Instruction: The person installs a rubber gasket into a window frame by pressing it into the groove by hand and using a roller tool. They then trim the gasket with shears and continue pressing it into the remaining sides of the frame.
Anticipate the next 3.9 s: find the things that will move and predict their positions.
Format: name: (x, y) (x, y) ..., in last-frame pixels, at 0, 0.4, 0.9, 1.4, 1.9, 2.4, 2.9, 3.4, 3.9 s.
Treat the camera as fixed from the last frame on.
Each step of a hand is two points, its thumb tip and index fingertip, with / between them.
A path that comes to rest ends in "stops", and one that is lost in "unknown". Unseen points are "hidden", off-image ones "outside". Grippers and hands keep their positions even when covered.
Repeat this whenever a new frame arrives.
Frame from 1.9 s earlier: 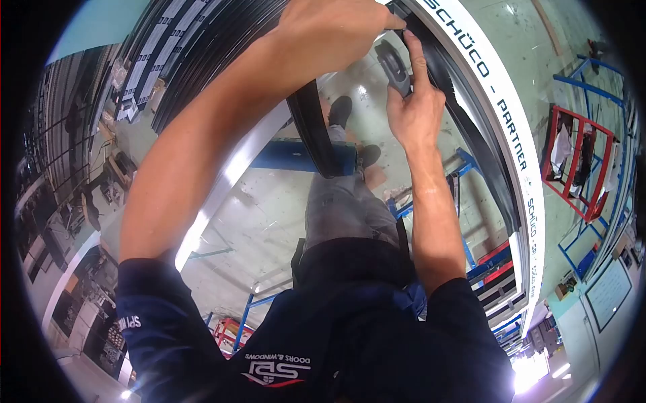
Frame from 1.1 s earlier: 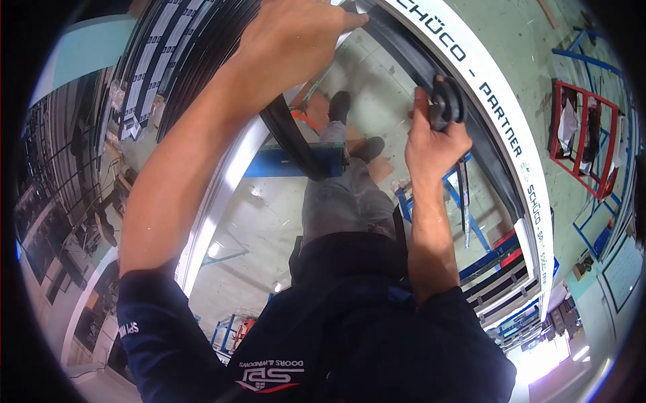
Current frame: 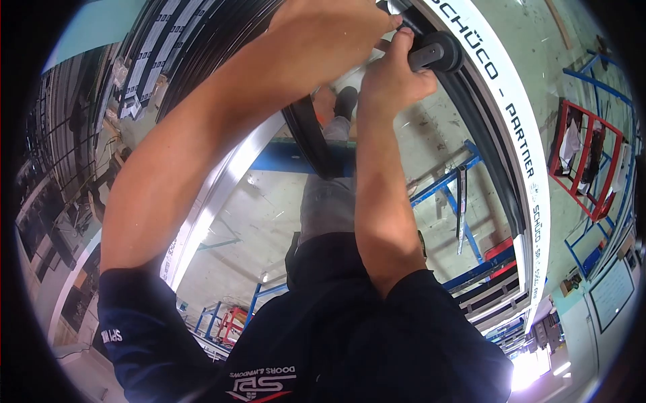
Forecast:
dark grey hand roller tool: (426, 54) (419, 54) (401, 135) (451, 117) (446, 78) (441, 81) (424, 59) (449, 89) (436, 69)
long black rubber gasket: (305, 126) (315, 137) (304, 128) (309, 125) (309, 134) (315, 135) stops
left hand: (366, 29)/(383, 16) (396, 29)/(366, 23) (370, 21)/(364, 13) (352, 33)/(354, 21) (356, 26)/(359, 9) (352, 24)/(359, 13) (354, 26)/(359, 15) stops
right hand: (407, 29)/(393, 33) (394, 23)/(384, 26) (390, 157)/(396, 149) (457, 151)/(467, 119) (465, 108)/(445, 68) (460, 107)/(434, 69) (445, 82)/(419, 50) (471, 115)/(451, 79) (457, 99)/(434, 62)

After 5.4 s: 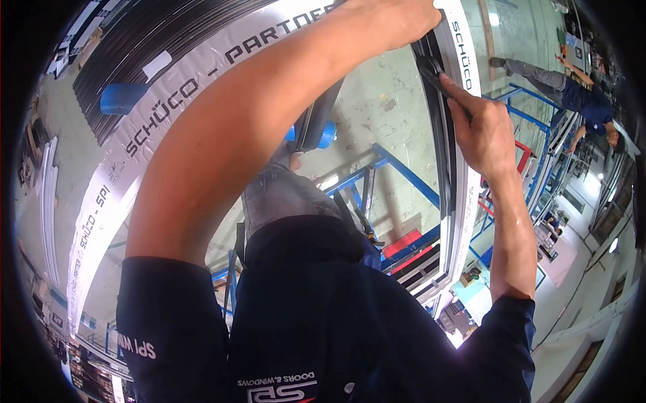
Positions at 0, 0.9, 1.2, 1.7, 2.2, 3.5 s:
dark grey hand roller tool: (440, 83) (432, 66) (435, 71) (441, 96) (443, 83) (430, 67)
right hand: (457, 103)/(446, 80) (449, 91)/(435, 66) (449, 99)/(437, 72) (452, 116)/(439, 89) (454, 97)/(447, 76) (442, 95)/(435, 71)

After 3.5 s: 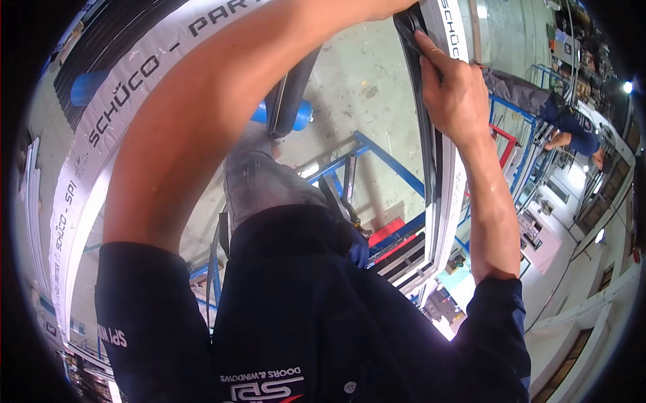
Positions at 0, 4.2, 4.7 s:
dark grey hand roller tool: (417, 42) hidden (404, 203)
long black rubber gasket: (290, 93) hidden (280, 35)

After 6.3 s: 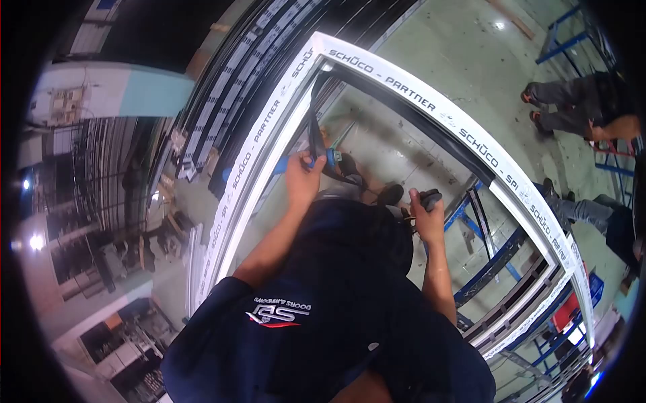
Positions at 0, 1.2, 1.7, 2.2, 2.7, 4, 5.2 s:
dark grey hand roller tool: (428, 199) (435, 200) (401, 244) (451, 389) hidden (333, 93) (337, 82)
long black rubber gasket: (315, 141) (348, 163) (382, 165) (414, 358) (320, 339) (294, 166) (307, 158)
left hand: (322, 155)/(310, 155) (403, 177)/(418, 193) (449, 155)/(466, 160) (322, 293)/(464, 259) (100, 177)/(110, 157) (237, 241)/(244, 237) (237, 188)/(243, 185)
right hand: (411, 192)/(415, 207) (420, 221)/(420, 213) (394, 248)/(412, 230) outside/(474, 395) outside (325, 76)/(326, 85) (330, 69)/(326, 80)

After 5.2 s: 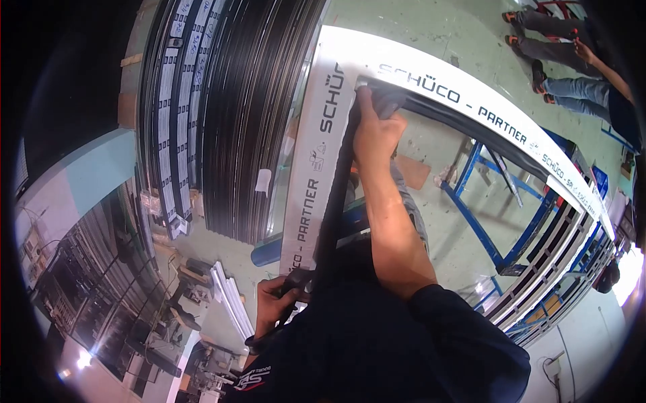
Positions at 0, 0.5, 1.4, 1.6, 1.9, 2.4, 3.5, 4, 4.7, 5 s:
dark grey hand roller tool: (384, 109) (385, 108) (376, 116) (376, 122) (373, 125) (371, 144) (360, 170) (396, 134) (401, 124) (389, 124)
long black rubber gasket: (336, 191) (335, 202) (330, 216) (330, 215) (332, 221) (329, 233) (331, 241) (334, 212) (339, 177) (338, 183)
right hand: (364, 88)/(361, 106) (366, 88)/(367, 105) (360, 102)/(360, 117) (356, 113)/(359, 119) (357, 113)/(360, 127) (352, 131)/(354, 137) (343, 155)/(347, 165) (399, 99)/(387, 110) (387, 96)/(379, 107) (372, 99)/(370, 111)

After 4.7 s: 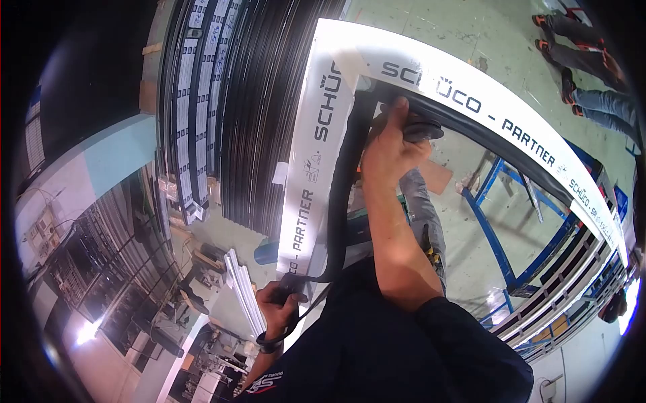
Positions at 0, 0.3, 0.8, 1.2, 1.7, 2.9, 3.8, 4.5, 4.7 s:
dark grey hand roller tool: (412, 133) (398, 132) (403, 127) (401, 128) (397, 131) (373, 222) (460, 264) (513, 277) (535, 268)
long black rubber gasket: (341, 186) (339, 194) (338, 198) (331, 202) (328, 207) (286, 331) (305, 250) (360, 272) (400, 291)
left hand: (296, 294)/(291, 284) (297, 294)/(292, 284) (296, 292)/(292, 290) (296, 293)/(292, 289) (296, 294)/(293, 290) (276, 333)/(286, 316) (319, 304)/(319, 293) (512, 218)/(508, 209) (559, 199)/(549, 196)
right hand: (398, 100)/(388, 112) (380, 102)/(377, 117) (372, 108)/(374, 114) (375, 107)/(377, 119) (374, 104)/(372, 106) (345, 206)/(357, 215) (455, 257)/(454, 252) (507, 287)/(519, 272) (531, 278)/(542, 264)

